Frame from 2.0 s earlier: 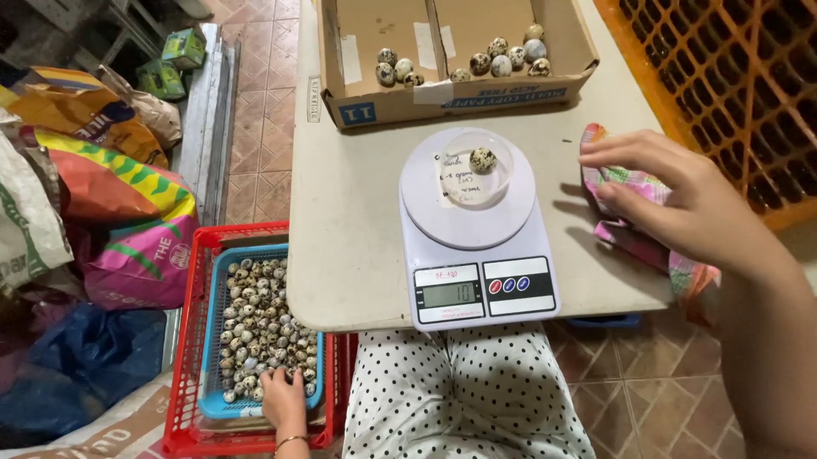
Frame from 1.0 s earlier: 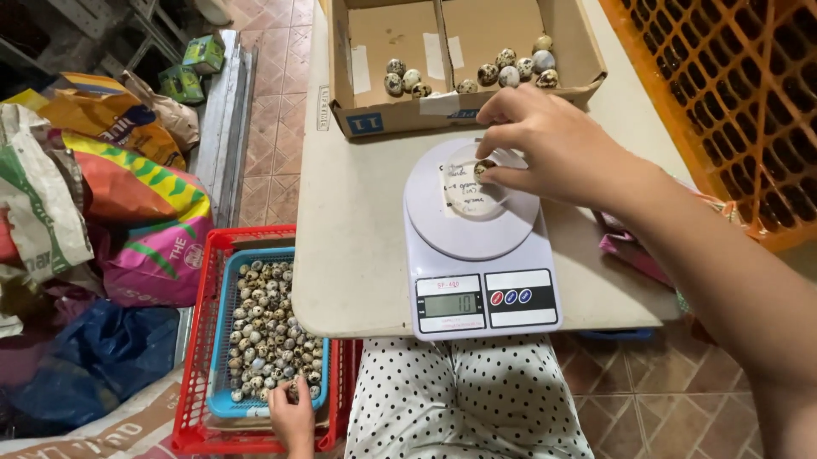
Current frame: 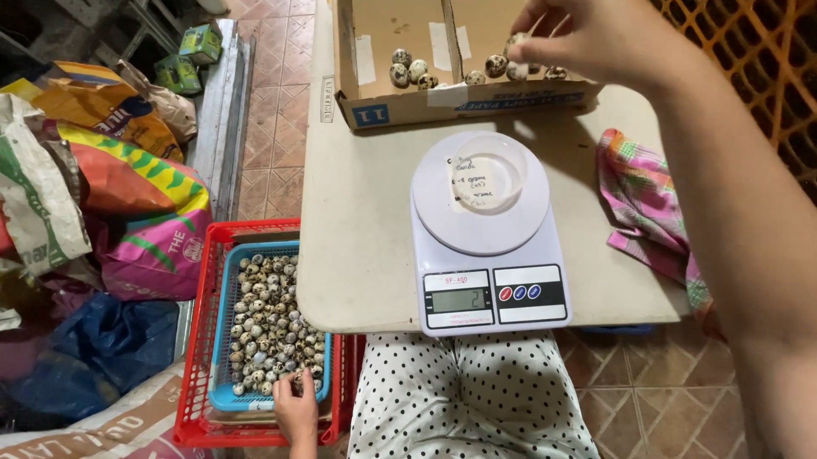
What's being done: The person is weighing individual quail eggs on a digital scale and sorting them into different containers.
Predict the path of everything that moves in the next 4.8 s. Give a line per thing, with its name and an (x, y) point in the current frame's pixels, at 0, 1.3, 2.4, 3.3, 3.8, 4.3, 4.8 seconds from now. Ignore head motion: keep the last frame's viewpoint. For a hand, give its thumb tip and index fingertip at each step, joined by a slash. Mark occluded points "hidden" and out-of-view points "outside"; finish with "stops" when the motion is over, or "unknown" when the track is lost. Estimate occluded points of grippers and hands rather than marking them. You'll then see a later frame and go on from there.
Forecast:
speckled quail egg: (517, 46) (497, 47) stops
speckled quail egg: (297, 384) (222, 257) (487, 172) (510, 173) stops
left hand: (306, 373)/(300, 379) (238, 265)/(199, 251) (491, 184)/(486, 162) unknown
right hand: (513, 54)/(517, 36) (635, 168)/(629, 154) (628, 186)/(627, 168) (630, 187)/(631, 170) (633, 188)/(633, 169) (629, 191)/(629, 177) (627, 187)/(625, 170)

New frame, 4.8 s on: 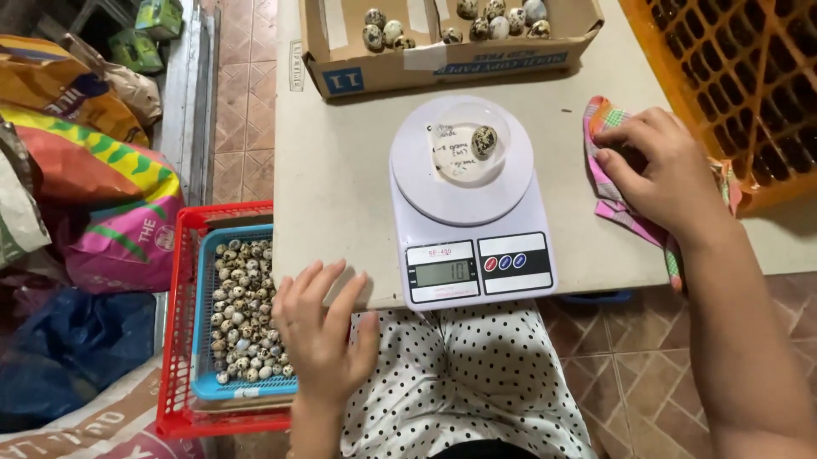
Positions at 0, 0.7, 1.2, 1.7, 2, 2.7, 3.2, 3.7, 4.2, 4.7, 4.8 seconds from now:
left hand: (375, 305)/(363, 276) (438, 320)/(393, 272) (442, 318)/(398, 276) (442, 315)/(398, 272) (441, 315)/(395, 272) (426, 321)/(386, 283) (429, 316)/(392, 281) (426, 315)/(392, 281) stops
right hand: (604, 156)/(602, 139) (607, 163)/(606, 143) (608, 173)/(606, 152) (610, 167)/(607, 148) (602, 168)/(599, 150) (599, 155)/(597, 140) (604, 160)/(600, 145) (603, 161)/(599, 146) (610, 151)/(610, 139) (579, 151)/(574, 131) (564, 147)/(558, 128)

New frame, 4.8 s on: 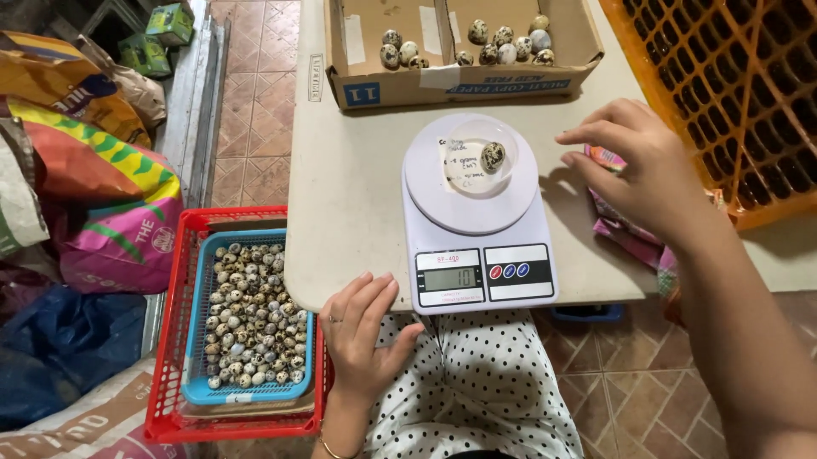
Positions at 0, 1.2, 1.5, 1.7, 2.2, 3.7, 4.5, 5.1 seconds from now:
speckled quail egg: (493, 157) (484, 150) (524, 19) (507, 34) hidden hidden hidden hidden
left hand: (424, 322)/(397, 285) (414, 323)/(396, 283) (411, 319)/(394, 281) (409, 317)/(393, 281) (389, 318)/(379, 290) (290, 325)/(284, 319) (258, 319)/(254, 312) (251, 320)/(239, 304)
right hand: (567, 160)/(562, 142) (489, 157)/(493, 142) (525, 19)/(518, 13) (506, 37)/(513, 20) (563, 85)/(569, 84) (326, 309)/(312, 297) (322, 306)/(296, 295) (316, 306)/(298, 295)

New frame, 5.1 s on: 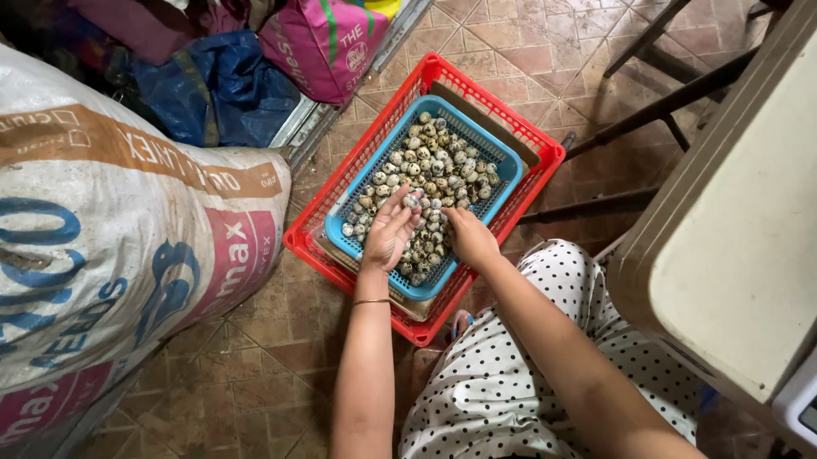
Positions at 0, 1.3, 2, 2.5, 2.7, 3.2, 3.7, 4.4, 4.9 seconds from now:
quail egg with dark brown blotches: (411, 201) hidden hidden (431, 196) (431, 204) (434, 214) (432, 217) (702, 334) outside
finely speckled quail egg: hidden hidden hidden (416, 186) (418, 194) (430, 191) (428, 200) (512, 324) (590, 345)
left hand: (408, 207)/(405, 183) (431, 209)/(422, 198) (440, 200)/(437, 189) (408, 178)/(424, 177) (408, 186)/(429, 189) (412, 176)/(443, 199) (411, 185)/(440, 200) (493, 316)/(534, 333) (578, 333)/(613, 356)
right hand: (452, 234)/(443, 211) (451, 235)/(446, 222) (454, 236)/(448, 220) (453, 235)/(448, 224) (453, 236)/(448, 225) (449, 240)/(452, 230) (461, 218)/(453, 200) (514, 379)/(525, 359) outside

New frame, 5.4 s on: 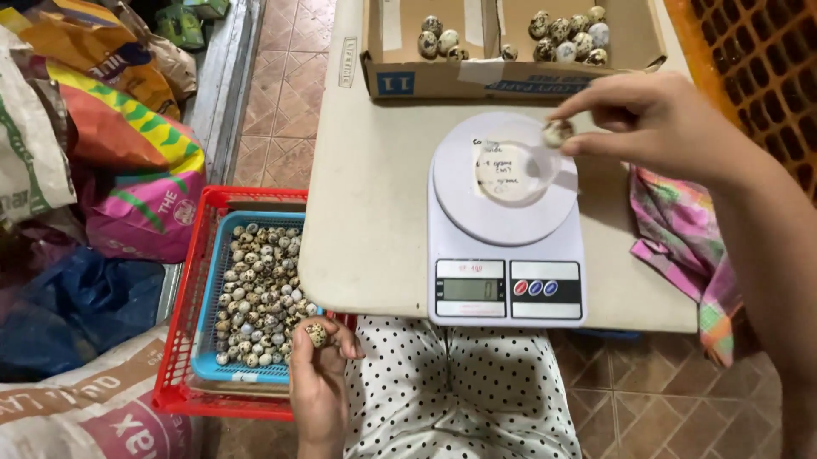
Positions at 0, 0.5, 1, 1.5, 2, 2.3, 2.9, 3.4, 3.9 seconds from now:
quail egg with dark brown blotches: (557, 133) (512, 164) (512, 169) (514, 166) (514, 166) (514, 166) (514, 166) (511, 169) (542, 113)
right hand: (568, 152)/(558, 125) (526, 176)/(519, 156) (529, 185)/(513, 160) (648, 151)/(637, 129) (633, 159)/(624, 137) (631, 158)/(621, 141) (584, 160)/(573, 136) (526, 179)/(516, 152) (560, 119)/(556, 103)

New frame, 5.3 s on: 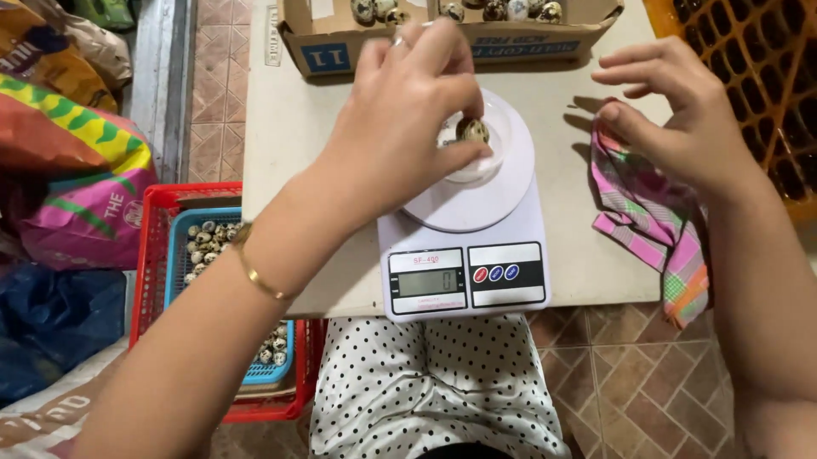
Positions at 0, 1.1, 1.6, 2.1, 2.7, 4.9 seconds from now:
left hand: (482, 149)/(461, 127) (301, 250)/(292, 230) (236, 282)/(233, 273) (195, 321)/(193, 313) (201, 325)/(198, 319) (270, 313)/(256, 303)
right hand: (599, 112)/(598, 82) (585, 124)/(580, 100) (581, 128)/(577, 105) (561, 126)/(545, 106) (484, 149)/(477, 116) (638, 354)/(624, 352)

